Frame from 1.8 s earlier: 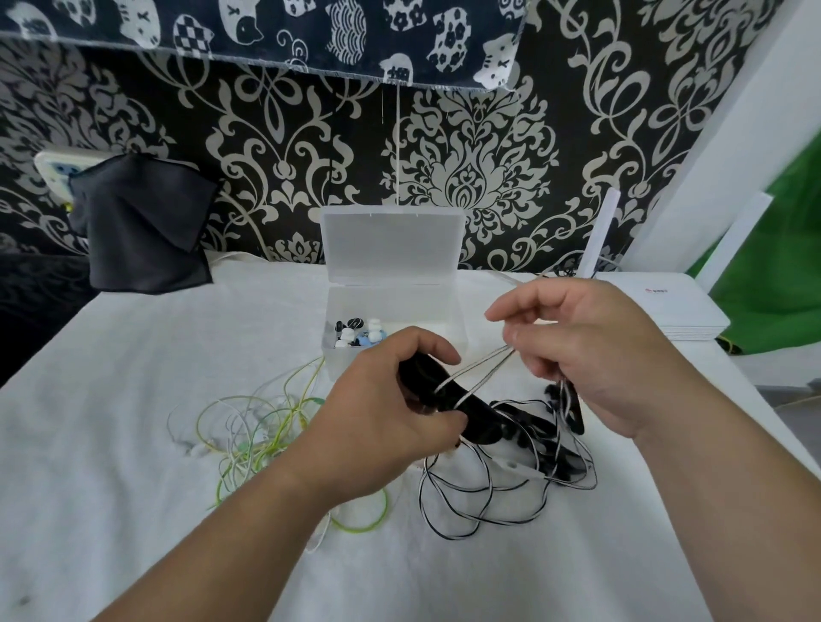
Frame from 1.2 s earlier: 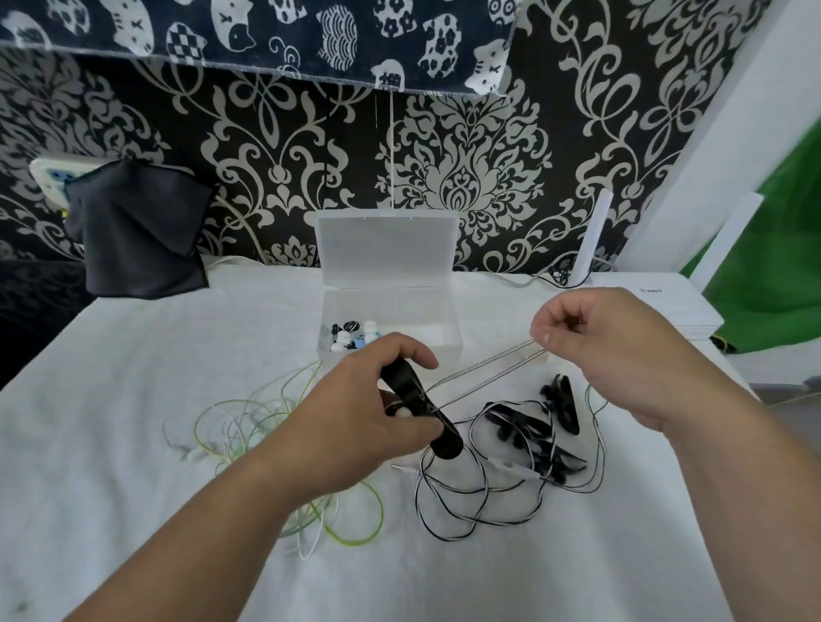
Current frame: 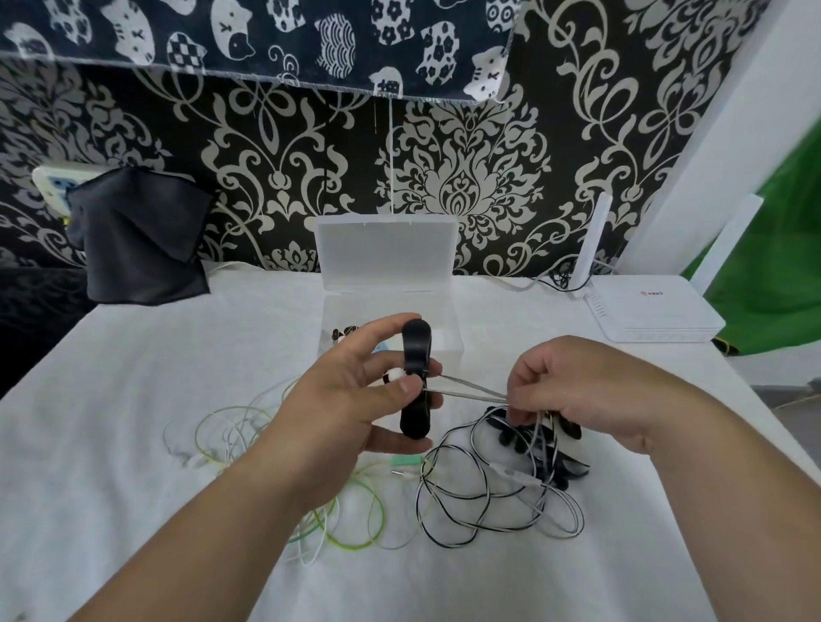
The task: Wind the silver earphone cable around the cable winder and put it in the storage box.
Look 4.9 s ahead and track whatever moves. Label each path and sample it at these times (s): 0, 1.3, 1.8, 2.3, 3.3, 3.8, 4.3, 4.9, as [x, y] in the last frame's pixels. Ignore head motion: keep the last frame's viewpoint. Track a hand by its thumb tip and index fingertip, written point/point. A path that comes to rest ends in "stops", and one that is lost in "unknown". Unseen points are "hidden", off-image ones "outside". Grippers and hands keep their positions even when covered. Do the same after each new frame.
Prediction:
black cable winder: [416, 378] [414, 371] [415, 371] [413, 369] [411, 370] [411, 361] [405, 363] [393, 368]
left hand: [417, 382]/[425, 322] [430, 389]/[432, 352] [409, 365]/[432, 353] [410, 360]/[431, 350] [410, 358]/[429, 349] [416, 352]/[428, 337] [400, 344]/[427, 345] [390, 341]/[406, 344]
right hand: [511, 404]/[507, 412] [430, 373]/[437, 391] [432, 370]/[444, 391] [440, 361]/[452, 393] [439, 354]/[448, 397] [454, 349]/[458, 393] [450, 351]/[460, 396] [464, 352]/[480, 395]

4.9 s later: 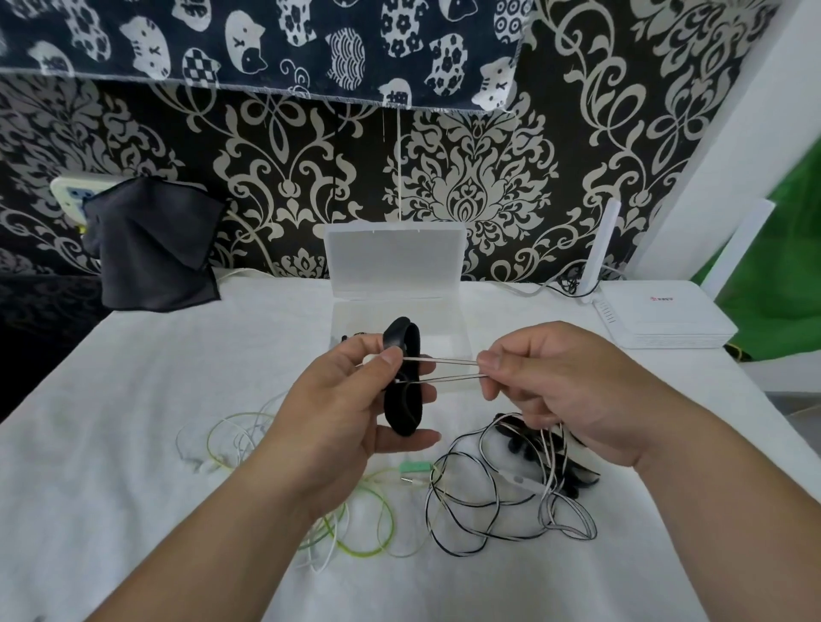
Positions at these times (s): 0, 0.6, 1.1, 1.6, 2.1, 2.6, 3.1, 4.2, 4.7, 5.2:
black cable winder: [403, 376] [390, 374] [406, 381] [444, 411] [378, 364] [389, 372] [439, 412] [440, 404] [362, 359] [425, 409]
silver earphone cable: [495, 469] [494, 472] [495, 473] [487, 480] [472, 503] [477, 503] [481, 470] [480, 471] [467, 499] [477, 473]
left hand: [400, 350]/[416, 352] [400, 351]/[409, 350] [395, 365]/[411, 366] [436, 399]/[454, 393] [360, 343]/[380, 342] [374, 354]/[394, 355] [428, 398]/[448, 389] [424, 390]/[448, 382] [348, 341]/[365, 344] [413, 394]/[432, 384]
right hand: [473, 360]/[490, 404] [466, 365]/[481, 412] [476, 346]/[482, 387] [459, 334]/[460, 363] [397, 426]/[399, 473] [400, 426]/[414, 478] [463, 325]/[464, 356] [454, 359]/[463, 398] [386, 411]/[394, 464] [447, 341]/[460, 377]

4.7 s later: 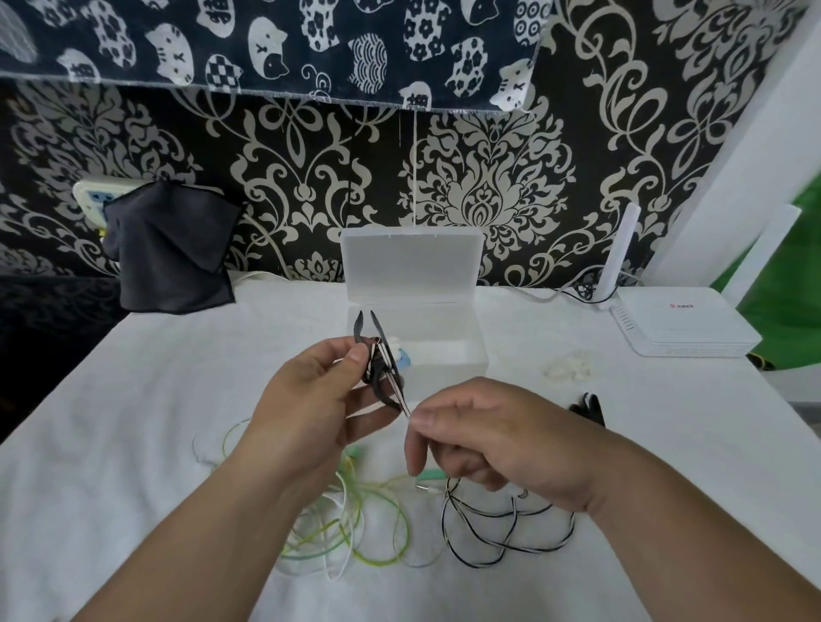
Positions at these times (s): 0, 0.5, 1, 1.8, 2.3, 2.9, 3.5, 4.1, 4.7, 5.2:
black cable winder: [380, 364] [443, 417] [400, 362] [387, 361] [430, 399] [431, 378] [403, 368] [455, 421] [423, 370] [409, 389]
silver earphone cable: [490, 510] [499, 484] [490, 505] [481, 511] [501, 476] [487, 486] [480, 501] [489, 469] [479, 490] [471, 491]
left hand: [366, 346]/[383, 350] [432, 401]/[451, 391] [386, 347]/[404, 345] [370, 342]/[393, 350] [417, 388]/[436, 379] [416, 368]/[429, 360] [386, 360]/[396, 357] [437, 407]/[462, 395] [409, 365]/[421, 368] [399, 376]/[403, 379]
right hand: [407, 419]/[415, 473] [467, 348]/[480, 385] [429, 397]/[437, 450] [405, 453]/[470, 487] [494, 330]/[490, 367] [452, 383]/[447, 420] [430, 434]/[444, 465] [480, 332]/[484, 363] [424, 399]/[446, 446] [423, 418]/[426, 464]

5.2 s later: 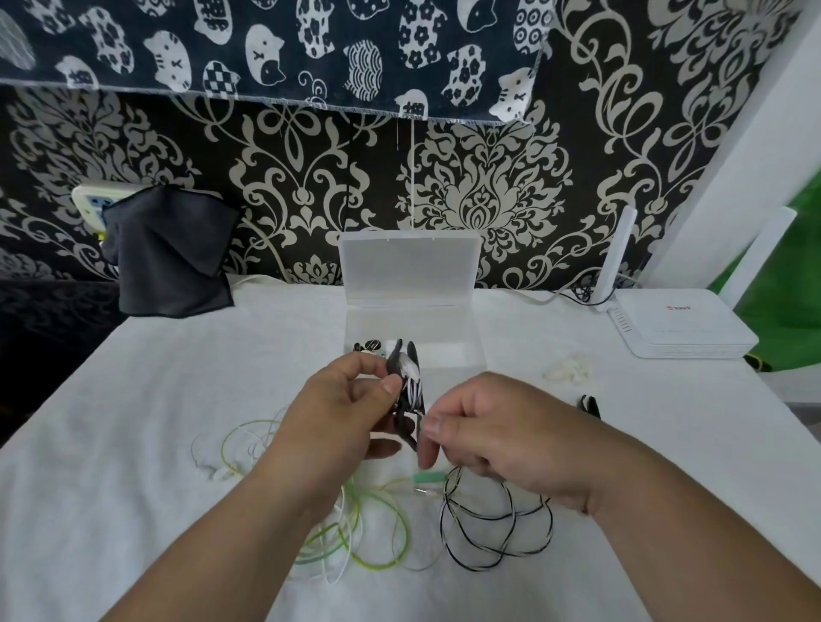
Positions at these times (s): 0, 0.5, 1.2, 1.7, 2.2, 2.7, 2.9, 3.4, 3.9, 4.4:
black cable winder: [407, 392] [456, 430] [463, 443] [462, 440] [443, 392] [397, 366] [388, 369] [448, 423] [464, 434] [412, 376]
silver earphone cable: [468, 494] [475, 462] [475, 464] [474, 457] [453, 411] [404, 375] [396, 379] [459, 432] [470, 446] [415, 383]
left hand: [397, 380]/[400, 382] [443, 414]/[450, 415] [456, 421]/[461, 422] [456, 421]/[482, 431] [429, 385]/[439, 386] [382, 353]/[396, 353] [375, 357]/[386, 357] [438, 408]/[449, 406] [461, 416]/[466, 411] [404, 360]/[403, 362]
right hand: [421, 422]/[424, 468] [468, 348]/[478, 372] [454, 366]/[476, 395] [458, 363]/[482, 388] [446, 389]/[474, 419] [418, 419]/[419, 460] [416, 422]/[414, 463] [466, 350]/[478, 368] [462, 367]/[469, 384] [420, 428]/[429, 465]

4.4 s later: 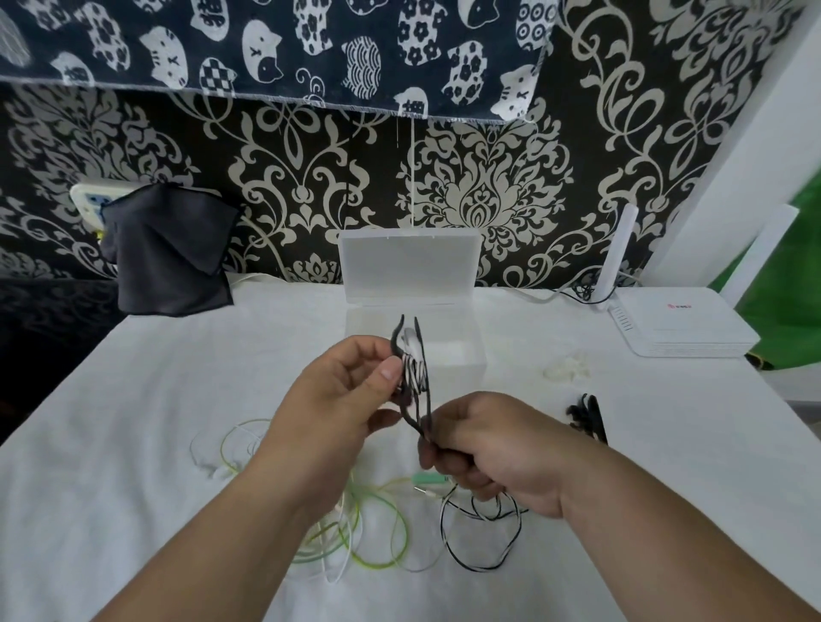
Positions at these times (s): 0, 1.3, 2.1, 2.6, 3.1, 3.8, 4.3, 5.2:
black cable winder: [412, 375] [455, 423] [459, 447] [428, 387] [385, 372] [466, 428] [474, 449] [460, 416]
silver earphone cable: [416, 382] [463, 425] [470, 445] [432, 387] [388, 373] [470, 426] [480, 446] [466, 416]
left hand: [404, 359]/[403, 361] [450, 409]/[452, 405] [464, 433]/[468, 425] [411, 375]/[412, 375] [370, 361]/[373, 363] [458, 418]/[458, 411] [467, 434]/[473, 430] [463, 413]/[452, 402]
right hand: [420, 427]/[429, 464] [464, 349]/[467, 371] [448, 370]/[464, 392] [431, 403]/[447, 437] [410, 405]/[412, 447] [467, 351]/[478, 365] [449, 383]/[463, 392] [452, 410]/[482, 408]

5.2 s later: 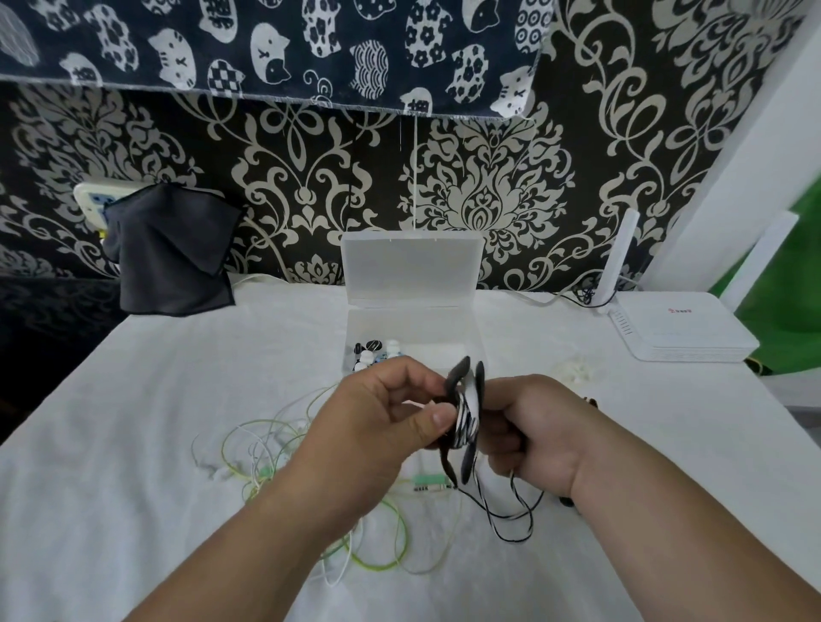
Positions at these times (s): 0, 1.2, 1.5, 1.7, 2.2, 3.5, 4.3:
black cable winder: [462, 418] [398, 378] [400, 380] [403, 384] [461, 432] [402, 369] [446, 418]
silver earphone cable: [467, 418] [402, 375] [404, 378] [408, 382] [465, 426] [403, 366] [452, 413]
left hand: [465, 415]/[453, 404] [381, 364]/[396, 375] [384, 364]/[398, 373] [388, 372]/[393, 375] [448, 418]/[458, 417] [384, 363]/[387, 371] [433, 411]/[434, 406]
right hand: [453, 413]/[483, 410] [418, 451]/[419, 503] [420, 446]/[431, 497] [427, 414]/[440, 461] [474, 347]/[474, 357] [427, 426]/[423, 467] [476, 343]/[478, 364]

